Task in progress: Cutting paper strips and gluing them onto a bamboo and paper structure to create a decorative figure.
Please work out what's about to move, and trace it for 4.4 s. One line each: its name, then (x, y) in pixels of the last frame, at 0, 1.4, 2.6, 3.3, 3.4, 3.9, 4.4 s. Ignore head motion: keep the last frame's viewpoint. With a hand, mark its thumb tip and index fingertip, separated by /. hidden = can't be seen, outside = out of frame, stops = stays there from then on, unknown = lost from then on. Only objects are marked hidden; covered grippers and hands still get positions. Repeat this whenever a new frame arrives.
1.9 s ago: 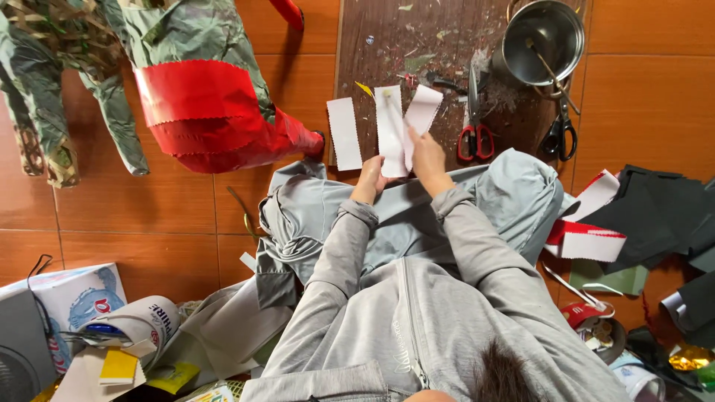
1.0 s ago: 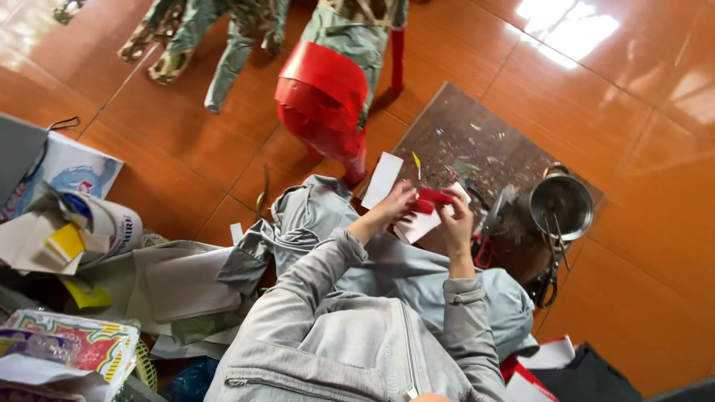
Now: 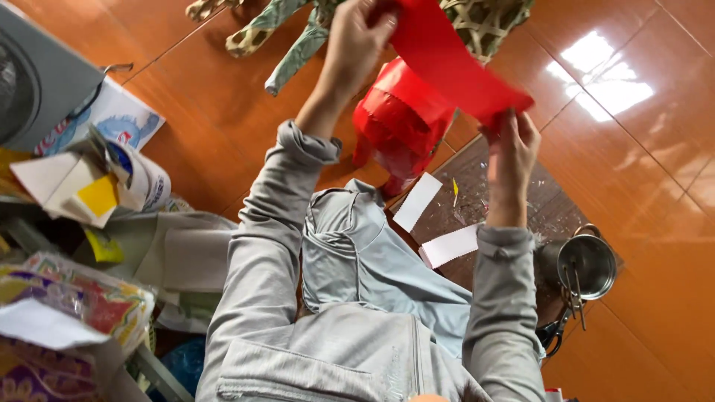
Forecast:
red paper strip with white backing: (452, 61) (418, 44) (419, 56) hidden hidden hidden hidden
left hand: (397, 12)/(406, 1) (380, 21)/(396, 20) (335, 102)/(341, 95) (450, 205)/(456, 206) (453, 210)/(458, 211) (465, 223)/(469, 223) (468, 223)/(472, 224)
right hand: (511, 109)/(494, 108) (442, 85)/(460, 63) (466, 224)/(466, 219) outside outside outside outside

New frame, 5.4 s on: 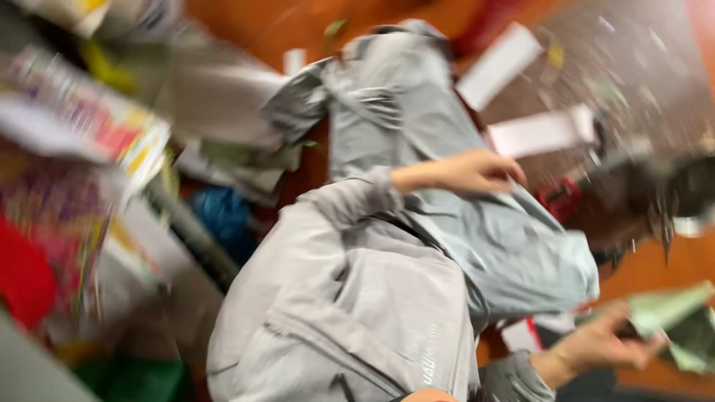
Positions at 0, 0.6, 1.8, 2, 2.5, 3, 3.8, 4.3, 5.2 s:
folded bundle of green paper sheets: (673, 324) (383, 168) (206, 64) stops
green patterned paper with stripes: hidden hidden (241, 149) (236, 146) (414, 64) (494, 136) (478, 137) (467, 147) (480, 172)
left hand: (507, 190)/(520, 185) (402, 184)/(424, 123) (183, 128)/(171, 124) (180, 126)/(172, 121) (361, 49)/(367, 27) (457, 70)/(472, 63) (458, 100)/(468, 90) (473, 163)/(511, 141) (496, 160)/(502, 155)
right hand: (628, 307)/(651, 322) (449, 189)/(460, 151) (426, 155)/(420, 146) (356, 185)/(348, 167) (407, 181)/(400, 165) (532, 160)/(599, 158) (499, 181)/(519, 170) (494, 183)/(508, 181) (500, 198)/(507, 178)

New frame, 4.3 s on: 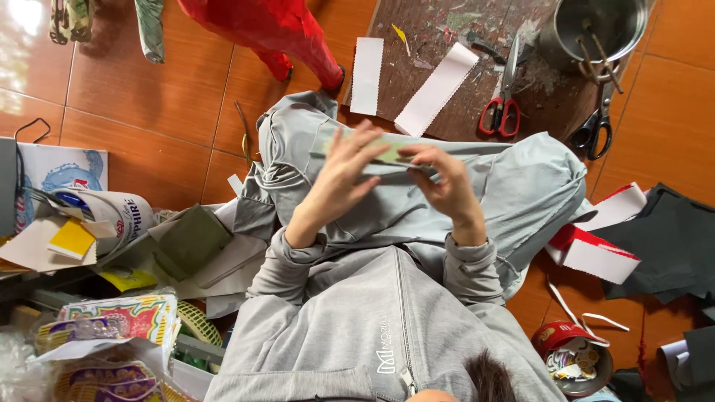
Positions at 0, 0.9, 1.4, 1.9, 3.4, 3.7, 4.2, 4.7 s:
red-handled scissors: (504, 98) (504, 98) (504, 98) (509, 52) (475, 52) (474, 73) (482, 95) (424, 81)
green patterned paper with stripes: (374, 151) (410, 156) (404, 119) (484, 23) outside (420, 24) outside outside
left hand: (378, 175)/(383, 140) (390, 158)/(391, 149) (384, 119)/(382, 105) (461, 17)/(460, 7) (408, 1)/outside (379, 12)/(386, 9) outside outside
right hand: (409, 170)/(414, 162) (433, 163)/(424, 141) (447, 137)/(426, 137) (488, 71)/(495, 70) (453, 54)/(459, 39) (446, 73)/(472, 49) (483, 77)/(461, 88) (407, 82)/(410, 82)

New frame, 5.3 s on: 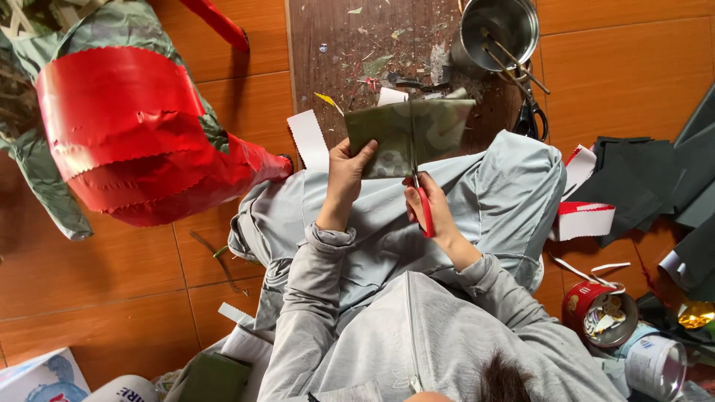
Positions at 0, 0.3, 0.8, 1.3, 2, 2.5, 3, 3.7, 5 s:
red-handled scissors: (417, 179) (416, 176) (446, 171) (410, 206) (427, 182) (435, 120) (447, 111) (447, 111) (426, 110)
green patterned paper with stripes: (408, 136) (434, 128) (398, 136) (364, 143) (364, 143) (364, 143) (355, 139) (309, 175) (303, 156)
green paper piece with soccer ball print: hidden (373, 141) (398, 122) (353, 106) (389, 124) (321, 99) (298, 107) (277, 97) (277, 97)
left hand: (371, 143)/(373, 136) (377, 153)/(364, 122) (362, 139)/(359, 131) (339, 131)/(337, 124) (367, 139)/(369, 130) (314, 129)/(311, 124) (302, 129)/(294, 126) (351, 139)/(350, 134) (327, 120)/(317, 105)
right hand: (407, 187)/(404, 187) (405, 189)/(410, 190) (433, 174)/(433, 176) (418, 218)/(395, 214) (451, 183)/(417, 197) (427, 131)/(437, 122) (374, 139)/(392, 133) (355, 189)/(343, 170) (427, 148)/(426, 114)

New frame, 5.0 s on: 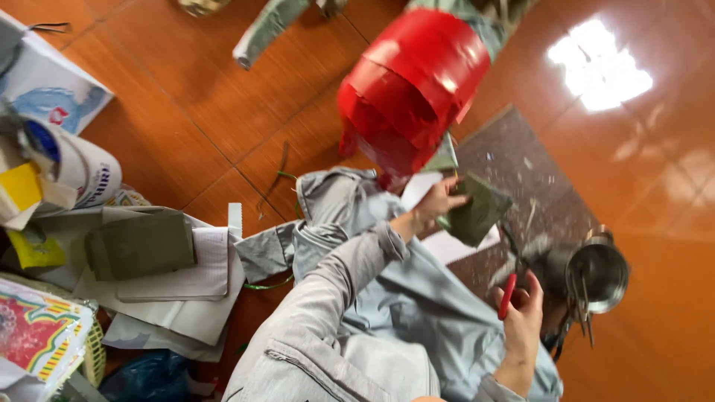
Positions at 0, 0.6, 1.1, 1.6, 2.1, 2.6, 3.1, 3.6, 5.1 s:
wooden glue stick: (574, 299) (574, 299) (574, 299) (574, 299) (574, 299) (574, 299) (574, 299) (574, 299) (459, 239)
red-handled scissors: (516, 268) (488, 313) (505, 307) (500, 297) (551, 290) (570, 280) stops
green patterned paper with stripes: (475, 209) (518, 219) (533, 259) (515, 261) (491, 198) (527, 222) (505, 204) (529, 200) (478, 198)
plain green paper square: hidden hidden hidden hidden hidden (540, 231) (563, 302) (558, 298) (568, 291)
left hand: (469, 197)/(474, 183) (481, 207)/(492, 191) (474, 248)/(496, 244) (464, 251)/(480, 248) (461, 172)/(460, 176) (476, 198)/(478, 204) (467, 180)/(463, 190) (477, 176)/(489, 185) (449, 186)/(457, 196)
right hand: (500, 290)/(523, 273) (507, 339)/(478, 304) (535, 332)/(483, 299) (513, 316)/(474, 299) (541, 303)/(551, 304) (499, 235)/(493, 228) (522, 307)/(555, 317) (541, 315)/(538, 316) (464, 264)/(464, 249)

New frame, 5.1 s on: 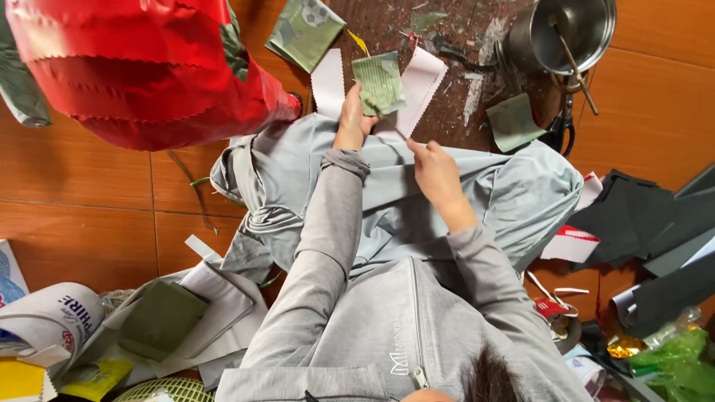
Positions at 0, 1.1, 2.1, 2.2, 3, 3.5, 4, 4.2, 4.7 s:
wooden glue stick: (400, 132) (408, 98) (413, 94) (420, 80) (533, 49) stops
green patterned paper with stripes: (379, 84) (379, 92) (379, 95) (378, 94) (363, 99) outside outside outside outside
left hand: (358, 80)/(375, 80) (366, 97)/(373, 95) (362, 96)/(371, 93) (361, 96)/(370, 92) (344, 97)/(356, 93) outside outside outside outside
right hand: (419, 155)/(409, 141) (433, 135)/(426, 113) (443, 135)/(437, 125) (445, 118)/(440, 109) (383, 118)/(380, 111) outside outside outside outside

